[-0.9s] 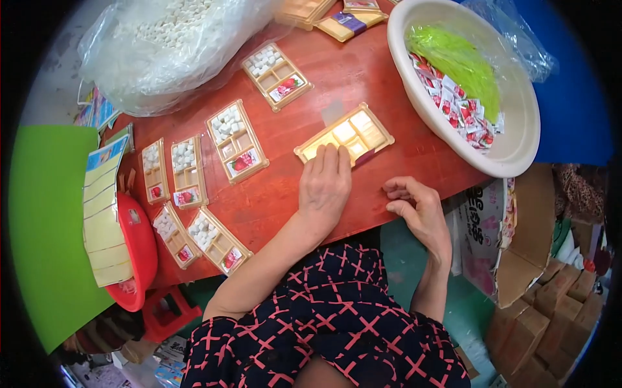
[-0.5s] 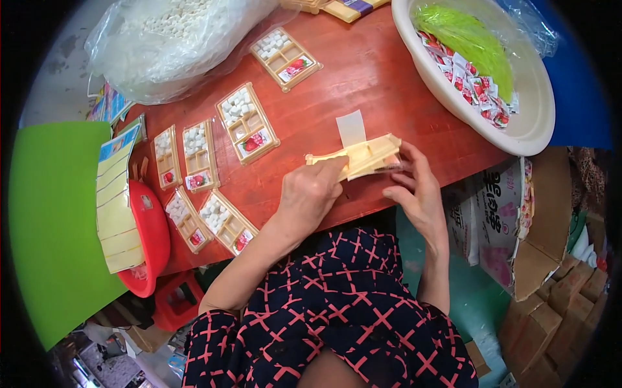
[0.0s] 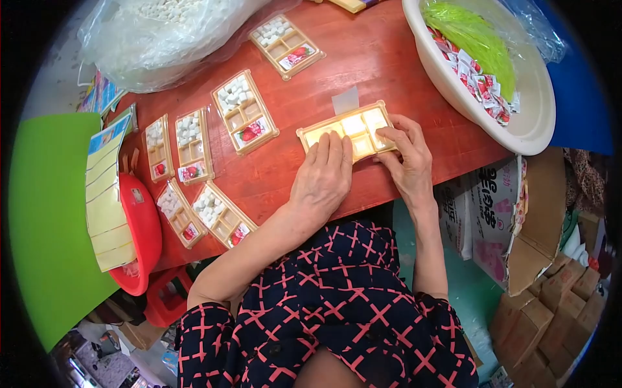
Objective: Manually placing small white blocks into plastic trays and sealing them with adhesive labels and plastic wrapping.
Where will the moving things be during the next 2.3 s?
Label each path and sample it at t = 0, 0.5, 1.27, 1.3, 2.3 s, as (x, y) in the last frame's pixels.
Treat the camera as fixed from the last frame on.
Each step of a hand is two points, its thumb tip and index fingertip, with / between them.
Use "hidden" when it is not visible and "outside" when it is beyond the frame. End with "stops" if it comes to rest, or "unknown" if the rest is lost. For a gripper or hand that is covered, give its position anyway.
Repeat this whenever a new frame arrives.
gold plastic tray with pink label: (346, 135) (339, 184) (347, 186) (343, 178) (360, 179)
left hand: (338, 167)/(344, 138) (354, 222)/(336, 183) (332, 208)/(335, 189) (333, 200)/(335, 183) (338, 191)/(330, 185)
right hand: (383, 154)/(381, 129) (376, 206)/(375, 182) (363, 189)/(370, 170) (359, 178)/(367, 150) (351, 166)/(337, 117)

